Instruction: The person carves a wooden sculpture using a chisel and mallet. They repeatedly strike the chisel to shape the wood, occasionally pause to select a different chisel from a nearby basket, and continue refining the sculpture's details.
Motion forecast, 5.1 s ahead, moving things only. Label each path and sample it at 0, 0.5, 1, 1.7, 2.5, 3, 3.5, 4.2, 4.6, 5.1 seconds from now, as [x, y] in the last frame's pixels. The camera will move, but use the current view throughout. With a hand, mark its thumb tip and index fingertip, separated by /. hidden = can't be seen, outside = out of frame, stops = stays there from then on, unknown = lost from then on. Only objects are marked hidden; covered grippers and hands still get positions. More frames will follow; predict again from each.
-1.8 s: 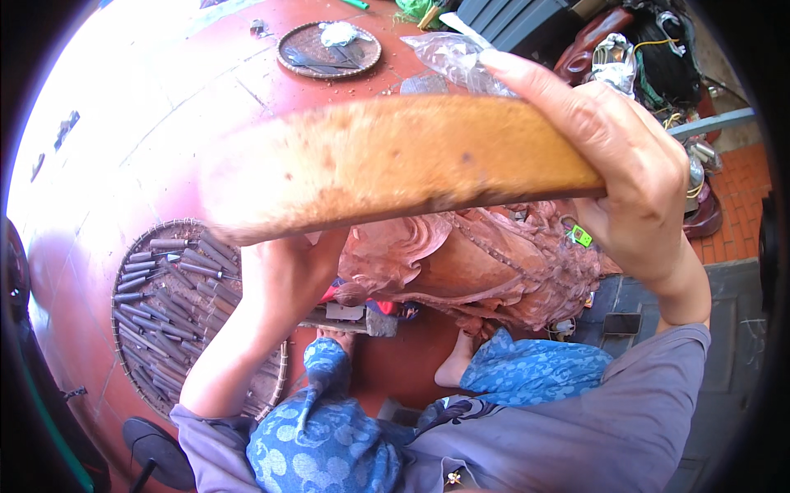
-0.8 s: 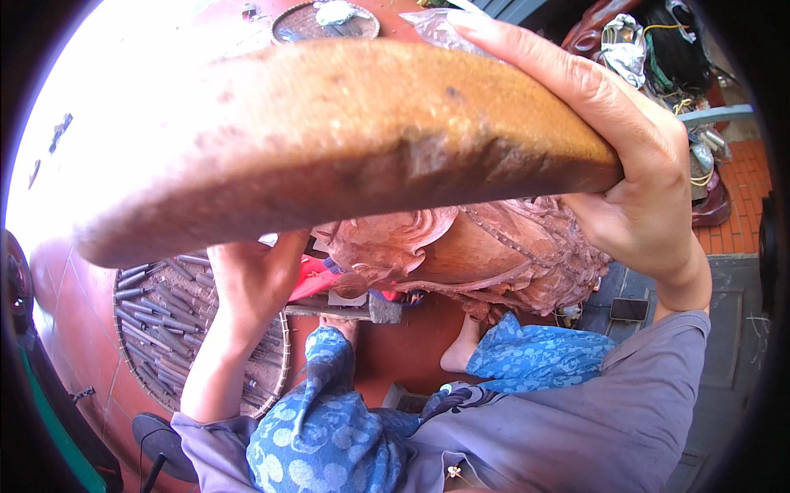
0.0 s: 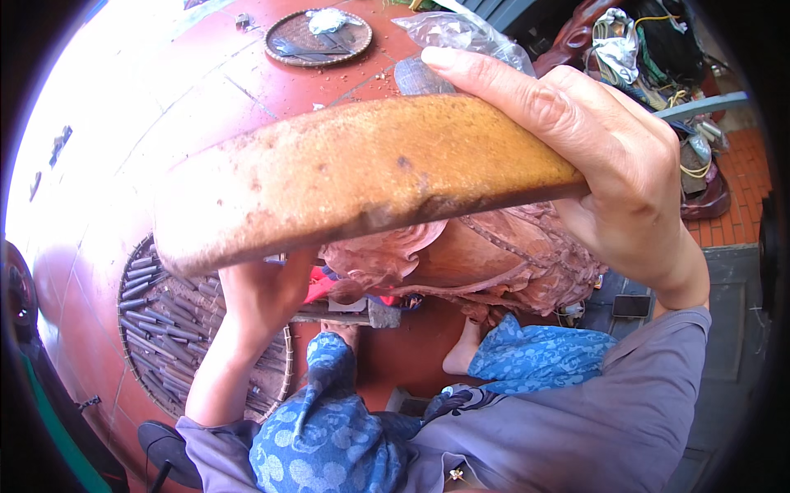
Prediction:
wooden mallet: [383, 166] [352, 126] [328, 115] [469, 35] [361, 58] [504, 55] [428, 77] [375, 57] [440, 21] [429, 34]
flat chisel with dark handle: [270, 217] [263, 208] [255, 200] [246, 174] [251, 172] [279, 157] [297, 161] [248, 171] [287, 128] [310, 126]
left hand: [311, 237]/[287, 198] [250, 197]/[240, 179] [272, 186]/[256, 165] [293, 181]/[266, 157] [303, 180]/[273, 152] [326, 176]/[295, 149] [331, 186]/[311, 160] [287, 173]/[261, 151] [333, 154]/[301, 131] [344, 158]/[315, 130]
right hand: [519, 161]/[456, 66] [466, 223]/[419, 20] [452, 182]/[382, 15] [471, 88]/outside [527, 90]/outside [521, 90]/outside [572, 113]/[505, 26] [485, 115]/outside [520, 73]/outside [536, 82]/outside

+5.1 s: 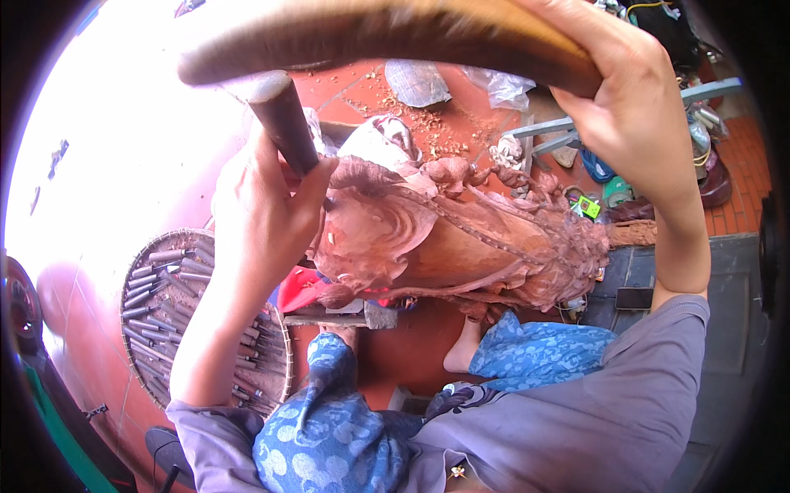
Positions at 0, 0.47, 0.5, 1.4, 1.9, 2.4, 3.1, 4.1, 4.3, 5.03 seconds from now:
wooden mallet: [401, 30] [588, 202] [589, 228] [542, 311] [534, 308] [541, 312] [547, 316] [535, 300] [548, 308] [546, 290]
flat chisel with dark handle: [291, 133] [209, 199] [240, 213] [425, 298] [422, 254] [418, 237] [415, 236] [418, 232] [419, 232] [411, 229]
left hand: [328, 164]/[297, 137] [252, 241]/[238, 189] [269, 251]/[252, 197] [489, 321]/[494, 286] [512, 281]/[465, 277] [518, 243]/[466, 259] [514, 242]/[465, 258] [502, 223]/[469, 233] [501, 221]/[470, 227] [493, 211]/[463, 224]
right hand: [522, 73]/outside [586, 276]/[572, 254] [597, 285]/[575, 262] [497, 355]/[498, 324] [481, 364]/[487, 336] [470, 349]/[474, 332] [474, 345]/[487, 329] [474, 343]/[492, 325] [476, 343]/[494, 324] [479, 341]/[498, 322]

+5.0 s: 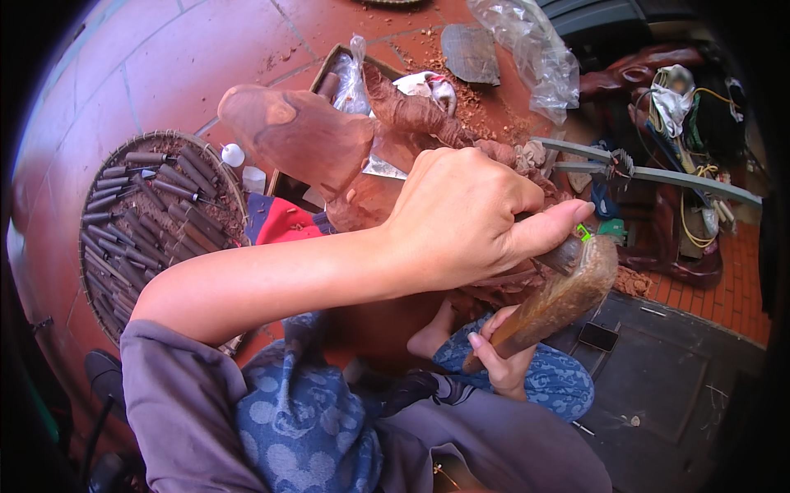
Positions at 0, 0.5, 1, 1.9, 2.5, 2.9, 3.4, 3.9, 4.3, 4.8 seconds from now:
wooden mallet: [549, 308] [545, 317] [556, 327] [443, 300] [438, 294] [430, 293] [469, 292] [546, 298] [546, 306] [552, 311]
flat chisel with dark handle: [463, 206] [447, 176] [463, 224] [190, 159] [250, 156] [250, 163] [215, 169] [481, 232] [482, 213] [496, 202]
left hand: [562, 222]/[518, 220] [590, 251]/[529, 223] [554, 250]/[503, 249] [172, 160]/[162, 79] [292, 170]/[216, 99] [300, 169]/[253, 112] [349, 205]/[299, 49] [538, 306]/[526, 260] [548, 280]/[520, 236] [565, 255]/[543, 214]
right hand: [469, 338]/[493, 325] [466, 341]/[489, 324] [465, 349]/[489, 322] [429, 337]/[448, 323] [428, 337]/[445, 321] [425, 337]/[442, 318] [436, 340]/[453, 326] [472, 333]/[485, 319] [470, 335]/[490, 314] [470, 329]/[493, 314]

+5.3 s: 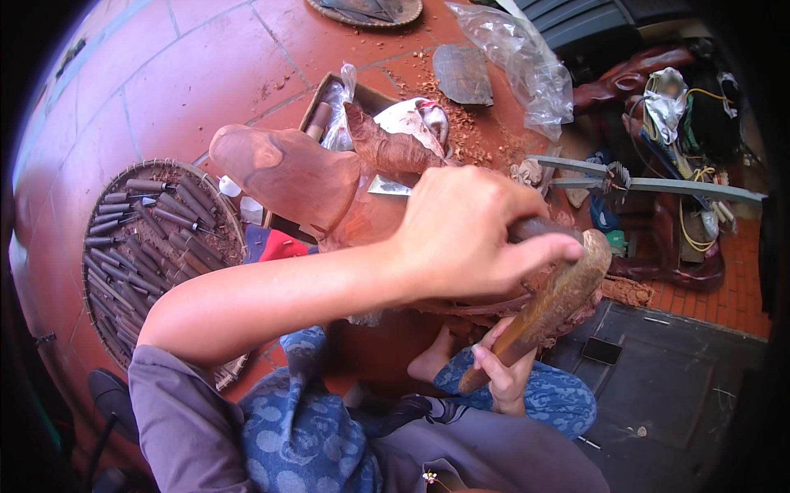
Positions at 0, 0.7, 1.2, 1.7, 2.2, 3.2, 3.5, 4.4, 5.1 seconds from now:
wooden mallet: [546, 308] [570, 344] [564, 325] [570, 302] [598, 299] [601, 269] [595, 292] [562, 301] [569, 300]
flat chisel with dark handle: [479, 216] [484, 222] [486, 213] [487, 203] [485, 197] [483, 168] [484, 237] [479, 227] [478, 218]
left hand: [557, 256]/[530, 227] [557, 269]/[538, 235] [560, 247]/[532, 222] [558, 220]/[535, 206] [550, 207]/[528, 196] [548, 159]/[524, 161] [553, 292]/[536, 245] [536, 258]/[520, 227] [533, 240]/[513, 213]
right hand: [476, 347]/[500, 332] [483, 355]/[509, 336] [479, 346]/[501, 333] [504, 346]/[527, 329] [518, 344]/[544, 319] [529, 330]/[552, 312] [517, 348]/[543, 318] [496, 346]/[518, 330] [493, 345]/[516, 329]

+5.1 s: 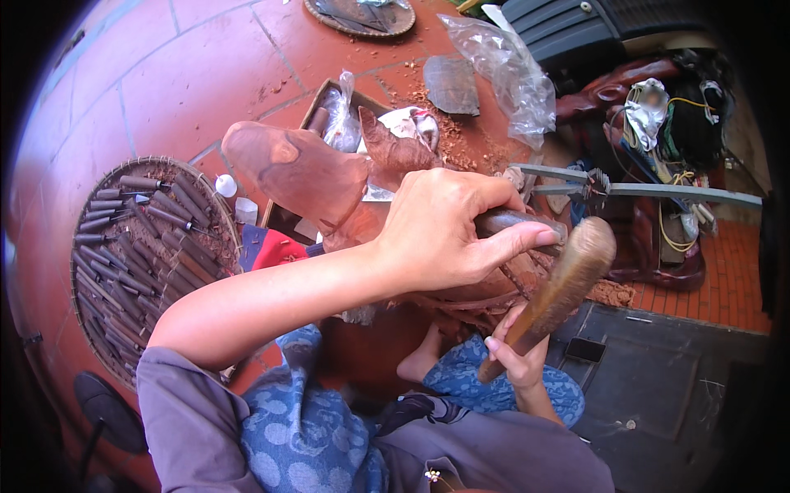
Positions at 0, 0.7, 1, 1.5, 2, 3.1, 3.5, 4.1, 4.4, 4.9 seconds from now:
wooden mallet: [555, 296] [563, 315] [546, 307] [551, 306] [510, 382] [493, 374] [495, 367] [492, 358] stops
flat chisel with dark handle: [475, 217] [469, 243] [469, 237] [482, 232] [257, 185] [329, 398] [343, 392] [255, 312] [144, 271] hidden
left hand: [525, 236]/[506, 212] [521, 277]/[502, 247] [519, 267]/[500, 238] [528, 253]/[513, 227] [247, 169]/[251, 185] [371, 427]/[352, 396] [372, 411]/[348, 388] [265, 331]/[250, 291] [149, 272]/[142, 282] [133, 302]/[130, 311]
right hand: [485, 340]/[506, 324] [486, 349]/[508, 330] [480, 349]/[501, 339] [488, 358]/[509, 342] [518, 375]/[518, 369] [498, 370]/[492, 363] [504, 365]/[492, 358] [508, 360]/[495, 348] stops

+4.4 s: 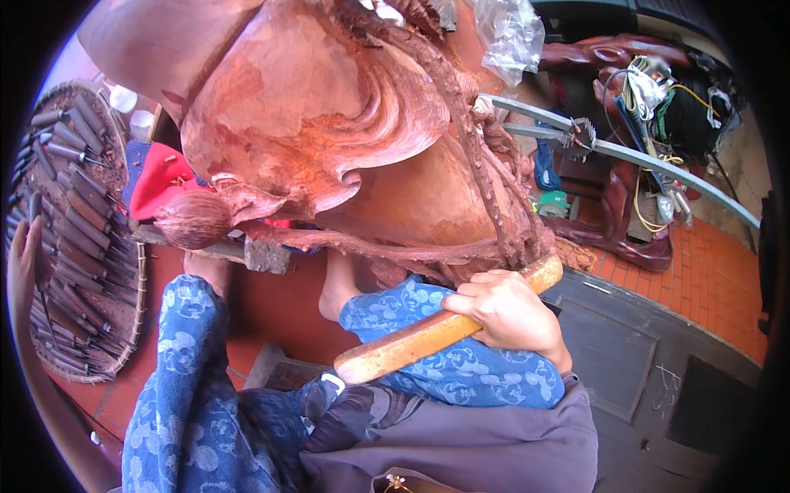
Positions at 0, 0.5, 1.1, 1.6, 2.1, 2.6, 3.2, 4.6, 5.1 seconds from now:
wooden mallet: [451, 327] [448, 324] [451, 311] [447, 320] [452, 309] [450, 306] stops
left hand: [38, 227]/[38, 242] [46, 266]/[45, 278] [47, 281]/[46, 290] [43, 259]/[40, 269] [68, 261]/[55, 273] [36, 251]/[35, 261] [40, 277]/[41, 284] [53, 286]/[53, 305] [45, 329]/[45, 339]
right hand: [468, 320]/[457, 310] [467, 319]/[455, 308] [441, 318]/[440, 315] [467, 322]/[462, 311] [472, 311]/[468, 298] [473, 309]/[468, 296] [480, 308]/[470, 290] stops

